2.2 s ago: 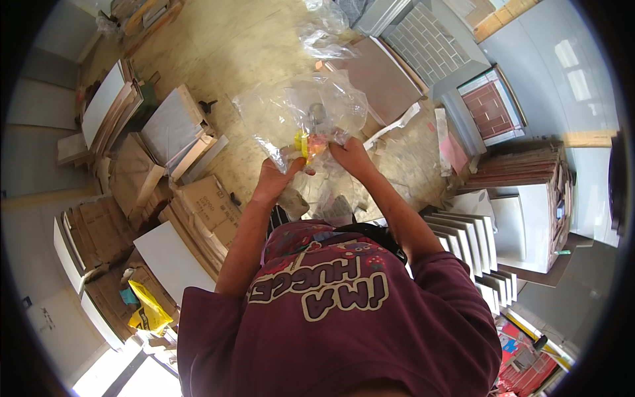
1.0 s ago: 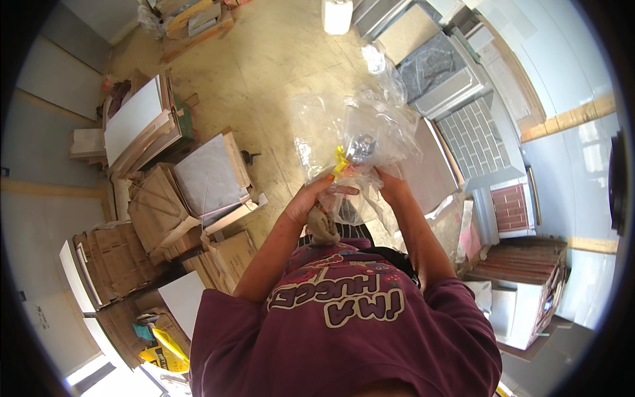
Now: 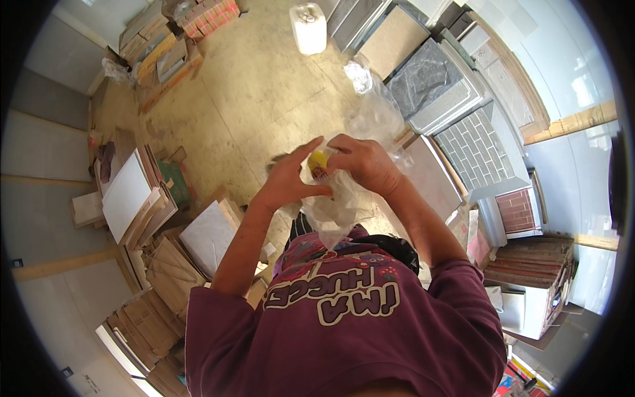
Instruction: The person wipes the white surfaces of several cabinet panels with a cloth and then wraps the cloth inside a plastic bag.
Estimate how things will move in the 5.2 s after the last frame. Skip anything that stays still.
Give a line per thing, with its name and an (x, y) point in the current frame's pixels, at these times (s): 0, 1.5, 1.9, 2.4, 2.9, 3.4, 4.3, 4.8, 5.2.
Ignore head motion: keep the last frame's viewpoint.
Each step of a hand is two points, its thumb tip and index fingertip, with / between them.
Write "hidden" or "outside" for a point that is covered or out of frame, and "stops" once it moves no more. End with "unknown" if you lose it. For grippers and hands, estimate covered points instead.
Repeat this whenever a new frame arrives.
grey-brown cloth: (281, 171) (324, 56) (339, 30) (353, 20) (352, 48) (339, 68) (340, 88) (344, 63) (358, 34)
clear plastic bag with yellow label: (327, 194) (364, 65) (344, 46) (339, 28) (355, 52) (364, 79) (356, 116) (357, 94) (372, 52)
plain clear plastic bag: (358, 76) (358, 76) (358, 76) (358, 76) (358, 76) (358, 76) (358, 85) (361, 66) (380, 24)
left hand: (329, 192)/(320, 140) (332, 35)/(334, 30) (342, 16)/(342, 16) (350, 16)/(353, 22) (356, 41)/(351, 45) (347, 62)/(345, 60) (346, 83)/(346, 81) (350, 60)/(351, 58) (364, 21)/(369, 22)
right hand: (339, 167)/(335, 167) (361, 60)/(366, 56) (344, 50)/(348, 36) (342, 31)/(353, 23) (355, 51)/(366, 53) (367, 77)/(375, 84) (359, 114)/(359, 121) (361, 91)/(364, 101) (377, 51)/(387, 56)

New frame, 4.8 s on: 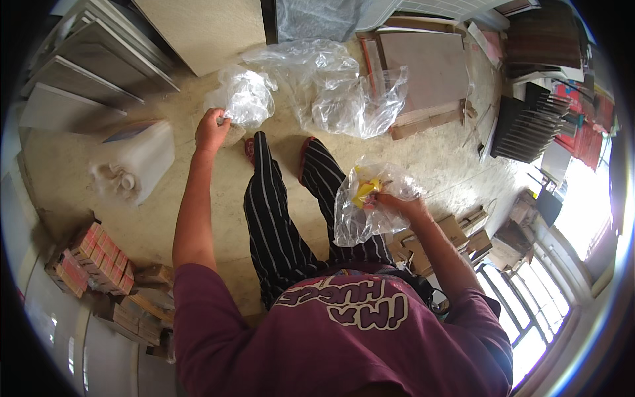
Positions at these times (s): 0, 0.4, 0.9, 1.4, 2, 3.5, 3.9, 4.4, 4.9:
grey-brown cloth: (233, 134) (217, 153) (119, 332) hidden hidden (507, 372) hidden outside hidden
clear plastic bag with yellow label: (372, 199) (391, 243) (424, 264) (479, 269) (528, 271) (436, 276) (511, 313) (504, 347) (459, 202)
plain clear plastic bag: (244, 96) (227, 117) (347, 231) (470, 210) (505, 188) (530, 183) (589, 285) (590, 288) hidden
left hand: (228, 119)/(223, 115) (210, 184)/(221, 176) (222, 340)/(254, 355) (81, 237)/(81, 272) (178, 147)/(164, 76) unknown
right hand: (376, 199)/(379, 184) (404, 245)/(393, 178) (444, 262)/(445, 201) (484, 282)/(499, 240) (532, 282)/(536, 249) (444, 276)/(446, 249) (517, 318)/(542, 271) (511, 347)/(540, 306) (455, 228)/(472, 184)

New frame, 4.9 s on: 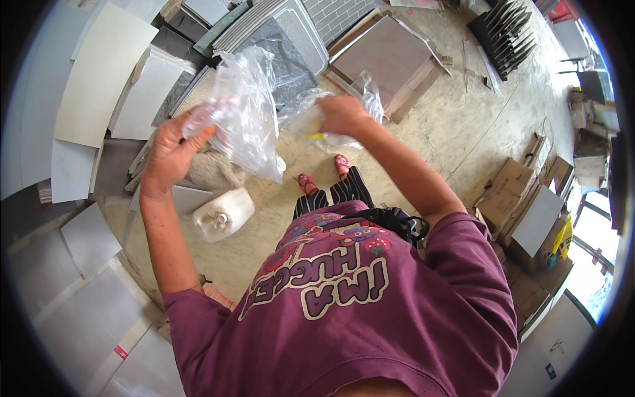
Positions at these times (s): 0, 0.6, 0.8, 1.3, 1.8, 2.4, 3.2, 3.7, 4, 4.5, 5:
grey-brown cloth: (213, 171) (240, 184) (255, 171) (257, 175) (267, 174) (252, 151) (220, 165) (243, 161) (259, 152) (287, 155) (255, 139)
clear plastic bag with yellow label: (310, 119) (291, 135) (294, 137) (272, 127) (275, 125) (248, 102) (226, 127) (246, 119) (255, 108) (272, 102) (237, 93)
plain clear plastic bag: (243, 114) (304, 130) (316, 147) (312, 153) (321, 150) (292, 121) (280, 120) (302, 110) (317, 115) (351, 126) (314, 123)
left hand: (212, 132)/(222, 109) (244, 139)/(252, 116) (270, 135)/(258, 103) (284, 148)/(260, 106) (290, 147)/(288, 120) (262, 116)/(257, 97) (222, 125)/(228, 104) (241, 122)/(244, 115) (262, 115)/(258, 115) (274, 109)/(281, 110) (245, 99)/(251, 96)
right hand: (320, 129)/(318, 108) (311, 136)/(297, 111) (311, 137)/(290, 111) (295, 135)/(285, 113) (295, 143)/(280, 98) (323, 77)/(315, 71) (311, 123)/(299, 113) (336, 86)/(333, 97) (313, 98)/(306, 97) (297, 125)/(292, 112) (284, 154)/(272, 131)

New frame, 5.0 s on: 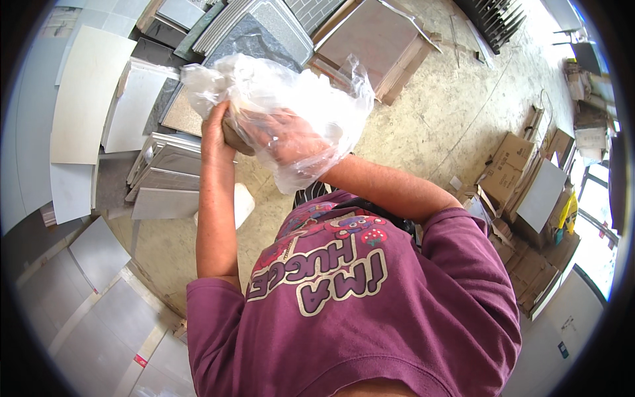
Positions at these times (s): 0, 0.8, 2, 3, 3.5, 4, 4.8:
grey-brown cloth: (237, 137) (203, 143) (241, 190) (250, 190) (228, 148) (225, 145) (232, 135)
clear plastic bag with yellow label: (212, 94) (185, 98) (270, 155) (269, 153) (217, 101) (215, 95) (219, 92)
plain clear plastic bag: (293, 114) (242, 114) (286, 158) (285, 156) (264, 113) (260, 105) (251, 105)
left hand: (222, 99)/(230, 94) (185, 100)/(174, 92) (265, 153)/(261, 118) (273, 162)/(268, 122) (219, 108)/(212, 91) (220, 102)/(210, 87) (225, 103)/(203, 86)
right hand: (264, 149)/(249, 128) (270, 115)/(264, 76) (239, 129)/(229, 130) (243, 123)/(235, 121) (287, 101)/(260, 114) (292, 126)/(289, 114) (291, 132)/(292, 116)

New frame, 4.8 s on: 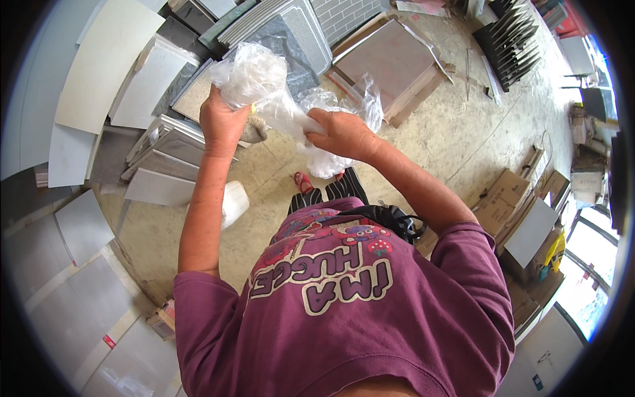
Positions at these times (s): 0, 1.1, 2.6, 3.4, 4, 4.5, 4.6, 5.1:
grey-brown cloth: (253, 130) (241, 123) (267, 178) (270, 204) (268, 205) (266, 206) stops
plain clear plastic bag: (278, 104) (291, 121) (302, 171) (301, 166) (304, 163) (302, 168) stops
left hand: (252, 98)/(234, 76) (280, 132)/(270, 106) (285, 167)/(281, 145) (294, 174)/(282, 143) (278, 159)/(282, 140) (281, 167)/(281, 148) (281, 168)/(281, 147) (281, 178)/(282, 164)
right hand: (312, 138)/(314, 122) (318, 139)/(309, 122) (311, 178)/(301, 150) (301, 171)/(297, 145) (309, 146)/(295, 136) (302, 155)/(296, 140) (304, 155)/(296, 141) (304, 164)/(298, 145)

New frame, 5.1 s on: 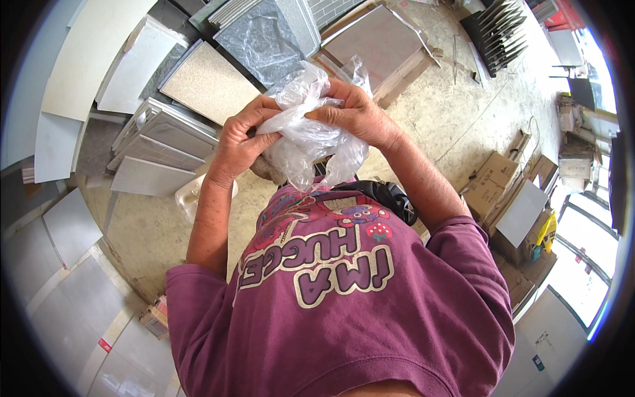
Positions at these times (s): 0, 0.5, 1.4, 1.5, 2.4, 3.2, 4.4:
grey-brown cloth: (266, 168) (281, 179) (274, 177) (275, 177) (273, 169) (280, 169) (282, 189)
plain clear plastic bag: (308, 124) (315, 133) (302, 140) (307, 142) (306, 149) (314, 147) (314, 176)
left hand: (284, 133)/(285, 119) (305, 145)/(304, 128) (284, 145)/(293, 131) (288, 140)/(296, 129) (301, 142)/(301, 133) (311, 134)/(313, 130) (303, 166)/(312, 148)
right hand: (311, 115)/(302, 99) (321, 114)/(312, 101) (301, 127)/(294, 113) (303, 127)/(296, 115) (331, 149)/(312, 128) (321, 142)/(335, 124) (322, 162)/(323, 147)

